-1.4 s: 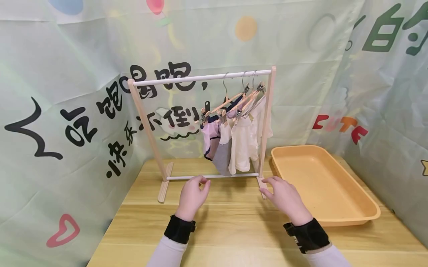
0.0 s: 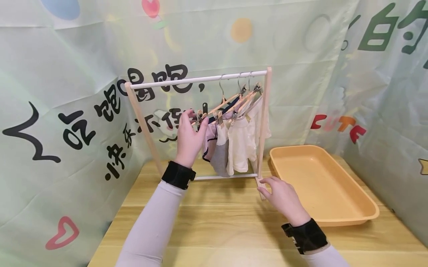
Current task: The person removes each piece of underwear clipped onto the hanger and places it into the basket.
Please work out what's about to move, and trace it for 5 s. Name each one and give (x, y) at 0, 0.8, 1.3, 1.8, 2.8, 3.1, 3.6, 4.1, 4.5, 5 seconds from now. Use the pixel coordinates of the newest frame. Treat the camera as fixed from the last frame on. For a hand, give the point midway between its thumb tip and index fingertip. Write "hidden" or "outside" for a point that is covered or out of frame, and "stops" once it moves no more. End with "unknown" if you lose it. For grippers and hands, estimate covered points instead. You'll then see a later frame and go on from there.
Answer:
wooden clip hanger: (222, 105) (222, 104) (222, 104) (218, 102) (209, 101) (209, 105) (203, 109) (203, 114) (200, 117) (198, 123)
pink underwear with navy trim: (210, 136) (211, 136) (211, 135) (210, 134) (207, 133) (206, 135) (203, 138) (204, 142) (202, 145) (202, 149)
left hand: (203, 114) (211, 115) (211, 115) (208, 113) (198, 116) (197, 120) (192, 127) (193, 133) (188, 136) (189, 142)

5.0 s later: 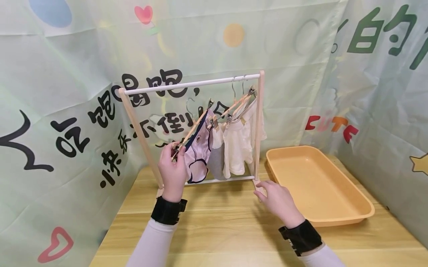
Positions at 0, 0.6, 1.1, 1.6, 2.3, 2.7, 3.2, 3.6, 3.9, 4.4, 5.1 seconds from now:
wooden clip hanger: (194, 127) (189, 134) (188, 139) (188, 142) (183, 143) (175, 141) (166, 137) (161, 135) (158, 136) (154, 138) (159, 143)
pink underwear with navy trim: (199, 152) (197, 156) (195, 160) (194, 163) (190, 165) (185, 163) (178, 159) (175, 158) (173, 159) (169, 161) (176, 166)
left hand: (185, 145) (182, 153) (181, 159) (180, 163) (172, 163) (164, 163) (153, 164) (143, 167) (139, 168) (131, 172) (132, 180)

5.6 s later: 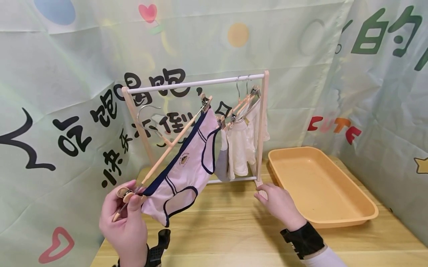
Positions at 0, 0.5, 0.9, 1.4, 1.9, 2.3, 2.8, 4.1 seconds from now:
wooden clip hanger: (172, 145) (184, 152) (198, 158) (205, 166) (221, 176) (225, 170) (227, 167) (226, 166)
pink underwear with navy trim: (185, 172) (192, 180) (200, 188) (208, 195) (230, 206) (232, 202) (233, 198) (231, 198)
left hand: (138, 189) (146, 195) (157, 199) (159, 202) (173, 203) (181, 191) (187, 182) (190, 174)
right hand: (260, 194) (260, 194) (260, 194) (261, 193) (268, 193) (272, 192) (274, 185) (289, 161)

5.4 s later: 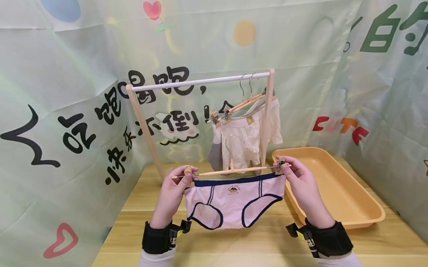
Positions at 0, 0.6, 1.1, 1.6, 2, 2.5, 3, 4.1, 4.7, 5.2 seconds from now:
wooden clip hanger: (232, 171) (232, 171) (233, 171) (233, 173) (229, 179) (224, 185) stops
pink underwear with navy trim: (234, 201) (236, 202) (240, 201) (245, 201) (245, 205) (245, 209) stops
left hand: (198, 173) (200, 173) (201, 174) (202, 171) (212, 175) (224, 183) (228, 189) stops
right hand: (284, 162) (283, 163) (284, 162) (282, 164) (275, 169) (266, 175) (262, 178) stops

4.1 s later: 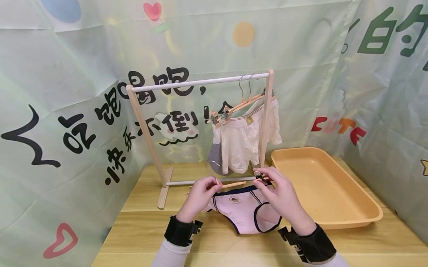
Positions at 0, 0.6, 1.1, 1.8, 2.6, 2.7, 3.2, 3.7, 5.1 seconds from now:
pink underwear with navy trim: (243, 210) (243, 210) (243, 211) (243, 211) (243, 211) (243, 211) (241, 215) (241, 215) (237, 217)

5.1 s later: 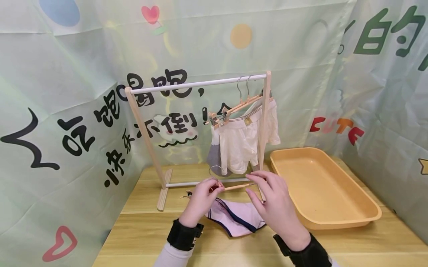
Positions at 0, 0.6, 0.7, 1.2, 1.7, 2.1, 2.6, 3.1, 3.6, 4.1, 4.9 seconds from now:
wooden clip hanger: (225, 188) (227, 192) (228, 192) (230, 193) (232, 195) (234, 195) (235, 191) (238, 188) stops
left hand: (227, 190) (230, 192) (230, 193) (233, 195) (235, 197) (237, 197) (225, 182) (207, 176) (211, 182) (209, 181) (209, 179)
right hand: (250, 184) (236, 196) (236, 197) (237, 197) (238, 199) (241, 198) (245, 193) (248, 190) stops

